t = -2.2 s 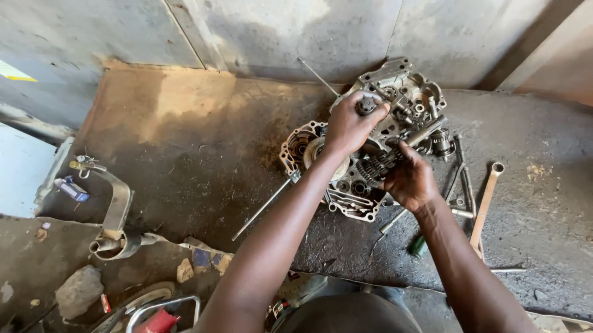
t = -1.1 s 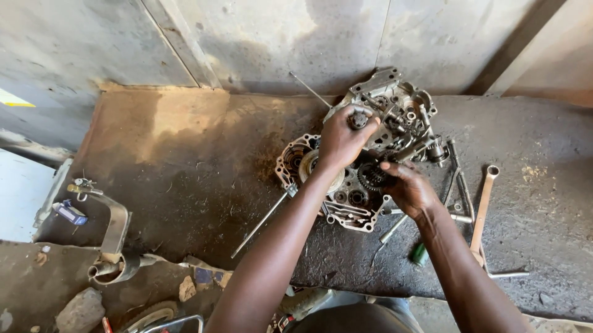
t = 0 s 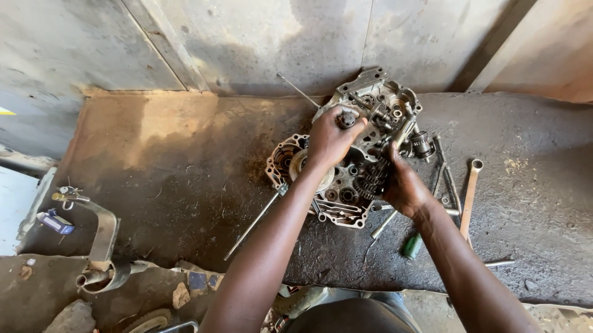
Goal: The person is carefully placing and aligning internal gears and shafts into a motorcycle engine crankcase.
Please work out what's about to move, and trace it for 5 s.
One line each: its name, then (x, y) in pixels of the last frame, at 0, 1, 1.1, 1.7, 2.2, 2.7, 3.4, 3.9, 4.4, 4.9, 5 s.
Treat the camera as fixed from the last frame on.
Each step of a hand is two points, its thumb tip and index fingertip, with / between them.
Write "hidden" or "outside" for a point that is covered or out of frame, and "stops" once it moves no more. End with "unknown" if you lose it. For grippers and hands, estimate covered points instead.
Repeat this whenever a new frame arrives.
short transmission shaft with wide gear stack: (346, 121) (332, 114) (332, 114) (338, 117) (339, 119) (339, 123) (339, 120) (339, 120) (338, 121) (361, 172) (360, 172)
long transmission shaft with gears: (384, 164) (383, 163) (384, 161) (376, 166) (375, 175) (372, 178) (381, 173) (381, 171) (383, 170) (390, 169) (389, 169)
left hand: (365, 123)/(356, 117) (358, 107)/(345, 116) (358, 106)/(342, 117) (367, 114)/(352, 116) (364, 113)/(352, 113) (365, 116)/(351, 116) (365, 113)/(351, 112) (368, 112)/(352, 112) (366, 113)/(355, 112) (379, 157)/(376, 148) (376, 160)/(372, 154)
right hand: (393, 141)/(367, 149) (374, 163)/(380, 159) (376, 163)/(380, 156) (367, 167)/(369, 148) (369, 174)/(372, 166) (369, 175)/(373, 165) (387, 166)/(389, 152) (385, 164)/(380, 154) (385, 164)/(381, 154) (405, 177)/(410, 168) (404, 169)/(408, 159)

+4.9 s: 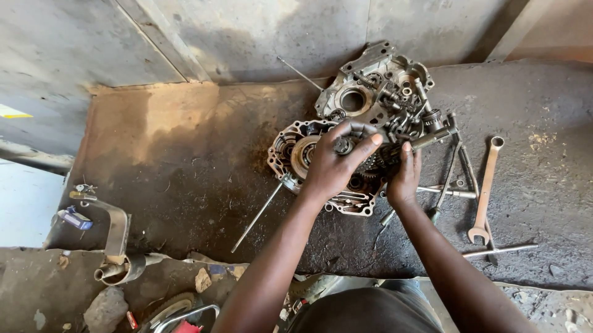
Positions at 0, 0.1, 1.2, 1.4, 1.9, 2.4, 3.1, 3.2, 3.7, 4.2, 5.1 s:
short transmission shaft with wide gear stack: (359, 157) (358, 158) (368, 146) (376, 150) (374, 159) (369, 168) (369, 177) (370, 179) (363, 180) stops
long transmission shaft with gears: (398, 151) (398, 151) (404, 144) (413, 142) (428, 142) (425, 142) (386, 128) (377, 134) (385, 128) (369, 138) (374, 137)
left hand: (379, 140)/(376, 130) (375, 144)/(372, 137) (389, 143)/(380, 140) (391, 168)/(379, 161) (391, 166)/(380, 163) (381, 173)/(374, 169) (385, 187)/(371, 174) (381, 189)/(366, 173) (345, 152)/(353, 150) (334, 154)/(337, 150) (333, 140)/(353, 144)
right hand: (414, 159)/(420, 148) (413, 150)/(418, 138) (411, 135)/(411, 126) (421, 133)/(432, 125) (442, 134)/(450, 128) (439, 136)/(445, 129) (382, 121)/(391, 104) (369, 127)/(377, 112) (390, 112)/(385, 114) (356, 140)/(357, 133) (358, 153)/(359, 142)

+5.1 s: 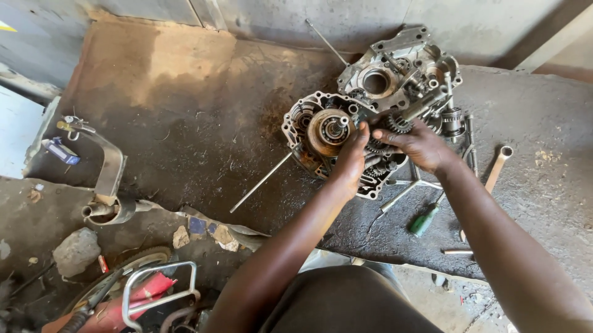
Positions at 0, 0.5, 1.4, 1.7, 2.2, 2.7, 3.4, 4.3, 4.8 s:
short transmission shaft with wide gear stack: (374, 165) (374, 165) (374, 165) (374, 165) (374, 165) (385, 164) (385, 165) (375, 156) (378, 148)
long transmission shaft with gears: (400, 122) (388, 120) (381, 124) (381, 121) (396, 114) (412, 114) (408, 115) (422, 116) (420, 117)
left hand: (363, 116)/(377, 125) (391, 113)/(375, 59) (399, 106)/(395, 105) (395, 93)/(391, 81) (399, 101)/(378, 79) (411, 180)/(384, 156) (400, 179)/(377, 156) (396, 161)/(388, 151) (415, 129)/(389, 130)
right hand: (382, 135)/(382, 125) (367, 137)/(366, 116) (367, 135)/(381, 110) (378, 135)/(384, 105) (394, 111)/(394, 102) (412, 104)/(410, 91) (409, 113)/(407, 103) (422, 105)/(417, 97) (422, 111)/(419, 102)

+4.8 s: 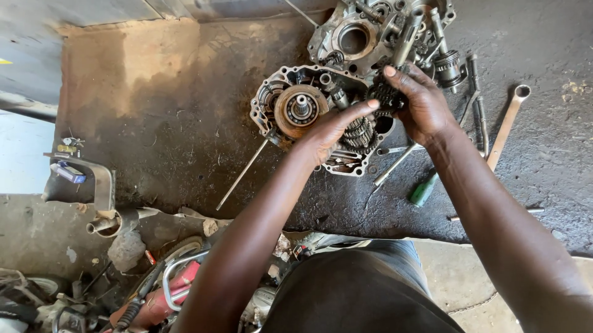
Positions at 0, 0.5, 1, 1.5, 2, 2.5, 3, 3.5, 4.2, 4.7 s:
short transmission shaft with wide gear stack: (352, 123) (349, 109) (344, 103) (338, 105) (335, 105) (332, 114) (332, 121) (340, 123) (346, 112) (342, 110)
long transmission shaft with gears: (393, 80) (387, 74) (385, 75) (375, 76) (374, 74) (408, 66) (394, 70) (391, 73) (419, 71) (408, 83)
left hand: (374, 102)/(364, 99) (329, 82)/(345, 63) (320, 78)/(336, 61) (333, 84)/(348, 73) (328, 84)/(344, 68) (328, 91)/(346, 87) (326, 94)/(341, 80) (342, 98)/(352, 92) (327, 84)/(339, 68) (324, 87)/(342, 75)
right hand: (389, 74)/(394, 60) (376, 70)/(380, 62) (371, 74)/(395, 73) (364, 74)/(364, 66) (369, 68)/(359, 63) (432, 50)/(376, 47) (409, 60)/(385, 58) (385, 85)/(372, 68) (418, 76)/(405, 64) (407, 85)/(389, 68)

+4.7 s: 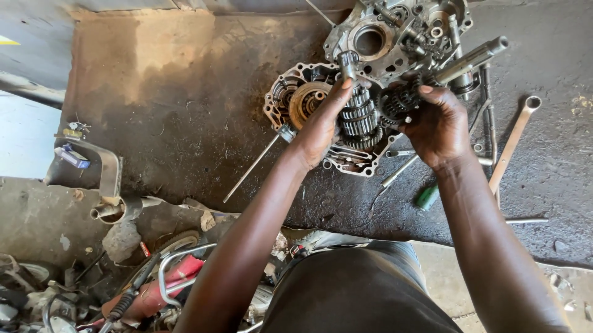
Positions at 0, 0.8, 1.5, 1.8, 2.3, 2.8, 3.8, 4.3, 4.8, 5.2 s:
short transmission shaft with wide gear stack: (358, 111) (352, 120) (309, 159) (306, 171) (304, 184) (313, 175) (299, 184) (299, 186) (289, 188) (293, 184)
long transmission shaft with gears: (424, 88) (417, 91) (378, 77) (355, 79) (351, 74) (349, 72) (350, 82) (348, 80) (376, 69) (359, 126)
left hand: (344, 86)/(359, 76) (338, 93)/(350, 78) (294, 134)/(324, 137) (283, 144)/(324, 147) (293, 166)/(326, 159) (298, 153)/(326, 149) (281, 161)/(312, 159) (285, 162)/(314, 160) (271, 167)/(300, 163) (276, 165)/(304, 162)
right hand: (425, 89)/(406, 72) (417, 93)/(400, 77) (371, 80)/(376, 66) (339, 81)/(348, 78) (336, 79)/(349, 78) (342, 82)/(358, 80) (348, 108)/(357, 67) (329, 87)/(343, 71) (356, 74)/(371, 53) (366, 144)/(353, 122)

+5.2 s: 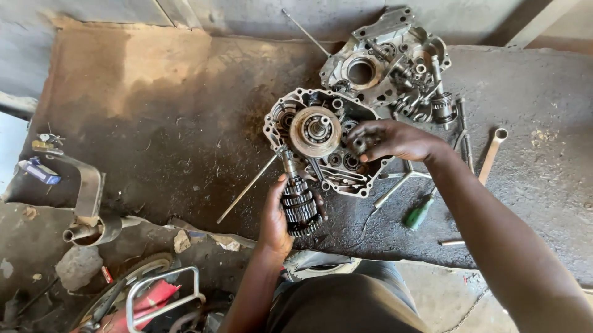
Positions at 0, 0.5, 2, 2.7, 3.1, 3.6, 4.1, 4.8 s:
short transmission shaft with wide gear stack: (299, 201) (302, 202) (346, 204) (344, 202) (350, 202) (351, 212) (355, 213) (356, 201)
long transmission shaft with gears: (357, 146) (347, 158) hidden (337, 158) stops
large flat toothed gear: hidden hidden (362, 136) (348, 147) (373, 163) (398, 200) (431, 131) (388, 162)
left hand: (283, 181)/(309, 179) (287, 180)/(313, 179) (349, 173)/(360, 182) (342, 173)/(359, 173) (361, 196)/(366, 196) (374, 224)/(374, 206) (357, 193)/(368, 197) (354, 167)/(376, 164)
right hand: (366, 164)/(352, 142) (351, 171)/(349, 146) (365, 140)/(356, 134) (361, 156)/(341, 140) (395, 180)/(374, 152) (397, 253)/(387, 178) (435, 129)/(425, 127) (385, 163)/(380, 158)

